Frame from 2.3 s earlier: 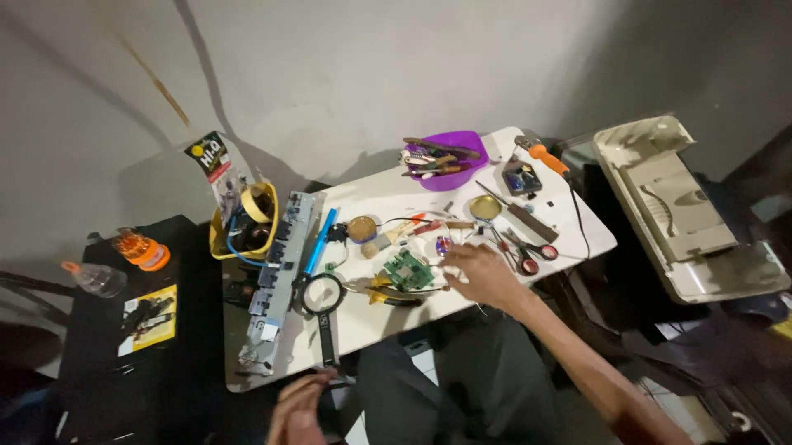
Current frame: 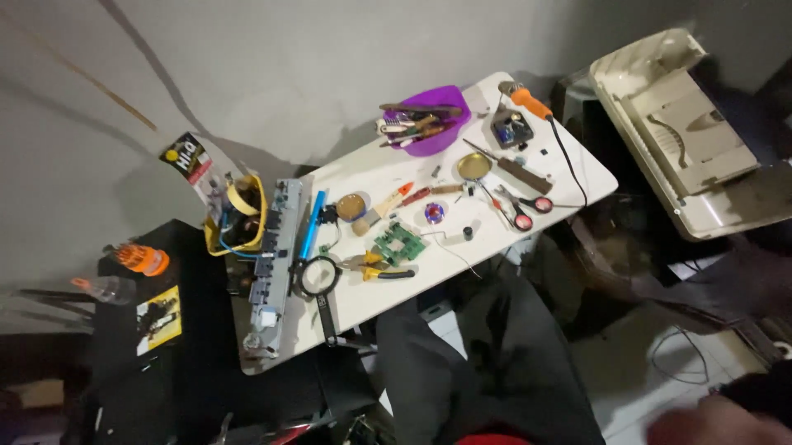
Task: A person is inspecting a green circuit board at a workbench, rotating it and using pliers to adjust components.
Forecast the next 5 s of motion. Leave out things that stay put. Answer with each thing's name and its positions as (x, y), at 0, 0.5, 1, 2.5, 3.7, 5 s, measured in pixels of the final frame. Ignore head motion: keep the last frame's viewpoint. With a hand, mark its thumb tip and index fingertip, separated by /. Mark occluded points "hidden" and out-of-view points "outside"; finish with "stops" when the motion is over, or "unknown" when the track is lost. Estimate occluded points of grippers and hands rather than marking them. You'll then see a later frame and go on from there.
green circuit board: (398, 244) (399, 245) (401, 244) (395, 245) (408, 263) (430, 279)
black cylindrical capacitor: (468, 232) (468, 232) (468, 232) (468, 232) (476, 263) (483, 274)
left hand: (409, 356)/(411, 326) (418, 259)/(379, 227) (421, 261)/(381, 220) (397, 241)/(390, 234) (415, 266)/(403, 254) (425, 279)/(426, 269)

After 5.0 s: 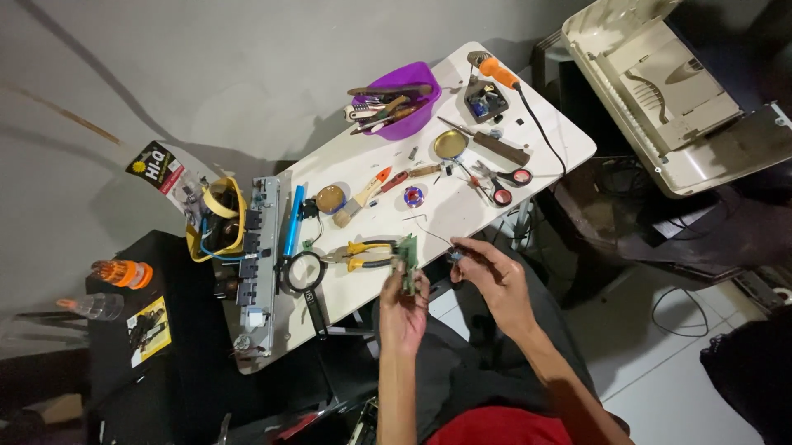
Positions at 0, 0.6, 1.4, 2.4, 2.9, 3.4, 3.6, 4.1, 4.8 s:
green circuit board: (407, 263) (420, 267) (420, 268) (404, 265) (410, 269) (411, 269) (407, 269) (411, 270) (426, 255)
black cylindrical capacitor: (454, 255) (442, 254) (453, 249) (470, 253) (462, 251) (470, 249) (466, 250) (458, 259) (461, 254)
left hand: (402, 264)/(404, 254) (416, 267)/(436, 260) (405, 272)/(409, 264) (394, 271)/(399, 247) (407, 277)/(411, 251) (380, 271)/(409, 252) (362, 273)/(402, 252) (373, 270)/(398, 254) (409, 267)/(413, 249)
right hand: (463, 261)/(455, 243) (445, 258)/(430, 245) (457, 253)/(446, 239) (482, 249)/(471, 243) (477, 249)/(467, 242) (472, 257)/(467, 242) (470, 259)/(463, 245) stops

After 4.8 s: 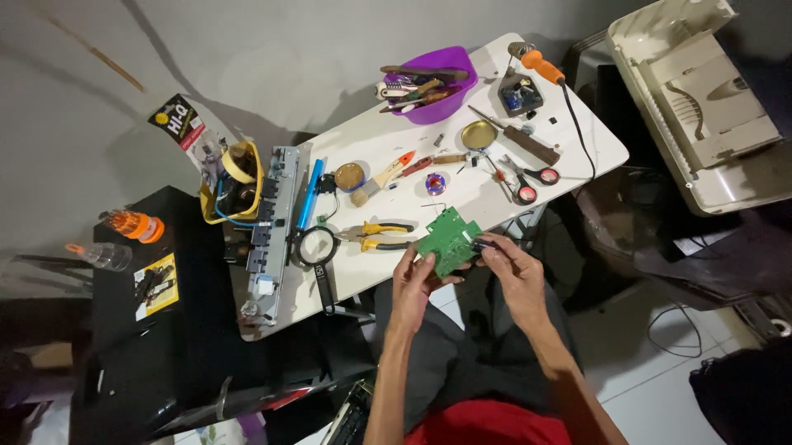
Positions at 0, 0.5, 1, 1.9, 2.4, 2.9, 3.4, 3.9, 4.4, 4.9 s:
green circuit board: (448, 241) (447, 241) (448, 245) (433, 253) (416, 282) (422, 281) (424, 284) stops
black cylindrical capacitor: (483, 245) (501, 237) (483, 250) (449, 278) (458, 276) (451, 267) (447, 272) stops
left hand: (430, 252)/(435, 234) (429, 255)/(428, 233) (427, 255)/(425, 228) (404, 252)/(423, 224) (353, 273)/(449, 230) (373, 249)/(438, 239) (374, 279)/(442, 231) (378, 278)/(443, 229) (384, 279)/(443, 231) (384, 272)/(441, 230)
right hand: (487, 251)/(482, 239) (501, 246)/(499, 232) (485, 256)/(479, 244) (450, 288)/(446, 269) (456, 286)/(454, 260) (450, 269)/(451, 254) (448, 276)/(450, 262) stops

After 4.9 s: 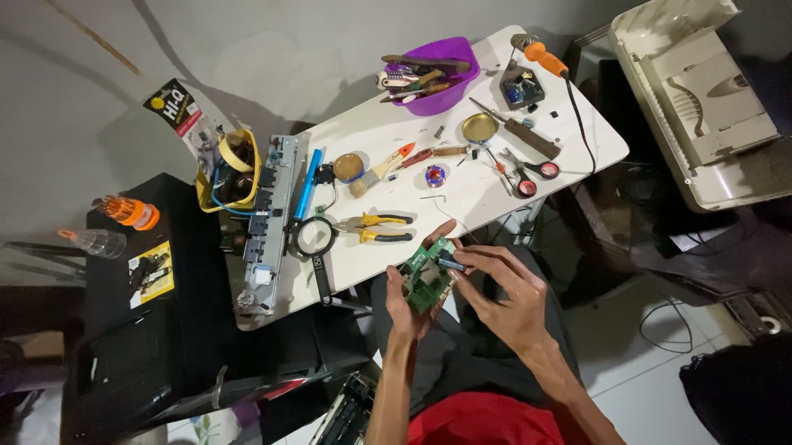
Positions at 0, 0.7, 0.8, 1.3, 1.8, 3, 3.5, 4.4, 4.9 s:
green circuit board: (427, 276) (429, 277) (430, 277) (438, 270) (443, 259) (434, 215) (433, 210) stops
black cylindrical capacitor: (452, 265) (451, 266) (452, 267) (479, 254) (481, 262) (438, 206) (429, 203) stops
left hand: (382, 262)/(440, 221) (389, 273)/(443, 228) (387, 271)/(443, 226) (478, 294)/(441, 219) (485, 279)/(435, 212) (416, 217)/(409, 211) (418, 210)/(410, 203) stops
right hand: (452, 267)/(454, 254) (452, 271)/(454, 258) (453, 270)/(454, 257) (487, 260)/(481, 251) (484, 268)/(480, 256) (437, 214)/(441, 201) (429, 209)/(430, 196) stops

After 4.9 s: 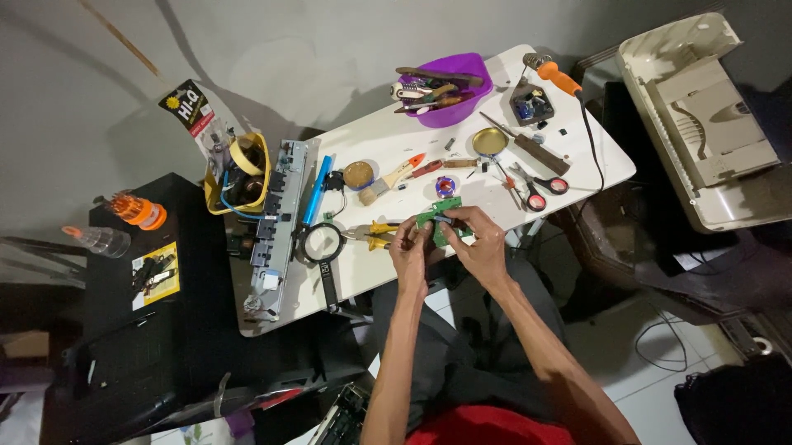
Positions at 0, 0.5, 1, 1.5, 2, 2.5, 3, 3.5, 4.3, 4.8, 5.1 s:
green circuit board: (442, 221) (442, 221) (440, 219) (442, 220) (410, 242) (381, 254) (380, 254) (382, 253) (409, 258) (413, 276) (418, 283)
black cylindrical capacitor: (443, 219) (442, 220) (439, 223) (446, 219) (451, 217) (404, 233) (395, 231) (397, 231) (422, 240) (441, 263) (447, 268)
left hand: (428, 223)/(421, 216) (429, 222)/(421, 216) (432, 225)/(423, 216) (431, 223)/(422, 215) (407, 234)/(409, 218) (384, 239)/(387, 239) (386, 237)/(391, 237) (388, 235)/(394, 235) (407, 242)/(414, 225) (413, 254)/(422, 238) (420, 258)/(430, 244)
right hand: (444, 223)/(447, 212) (441, 224)/(446, 214) (435, 226)/(439, 217) (442, 222)/(442, 210) (447, 224)/(449, 206) (399, 240)/(399, 224) (393, 238)/(392, 226) (397, 236)/(394, 226) (419, 244)/(413, 233) (436, 263)/(430, 249) (447, 269)/(441, 254)

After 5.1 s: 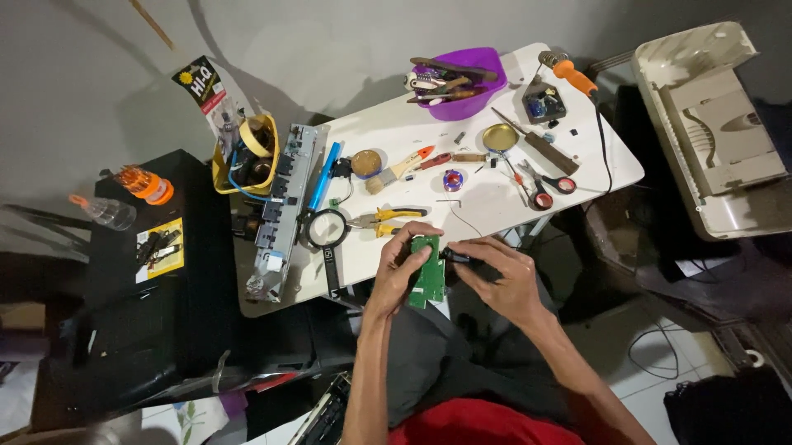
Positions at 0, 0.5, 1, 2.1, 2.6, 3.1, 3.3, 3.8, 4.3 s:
green circuit board: (427, 271) (434, 278) (439, 281) (436, 284) (437, 286) (437, 288) (440, 285) (441, 283) (457, 282)
black cylindrical capacitor: (457, 257) (468, 269) (471, 271) (468, 270) (468, 272) (468, 274) (466, 275) (467, 273) (478, 267)
left hand: (430, 246)/(440, 232) (441, 252)/(453, 242) (449, 255)/(459, 248) (449, 258)/(458, 250) (450, 261)/(460, 253) (451, 263)/(457, 255) (450, 261)/(456, 253) (452, 258)/(460, 252) (462, 306)/(482, 245)
right hand: (456, 259)/(451, 243) (461, 275)/(461, 259) (467, 277)/(466, 259) (468, 281)/(464, 263) (468, 284)/(466, 265) (467, 281)/(466, 271) (470, 284)/(470, 266) (466, 279)/(465, 262) (477, 276)/(471, 259)

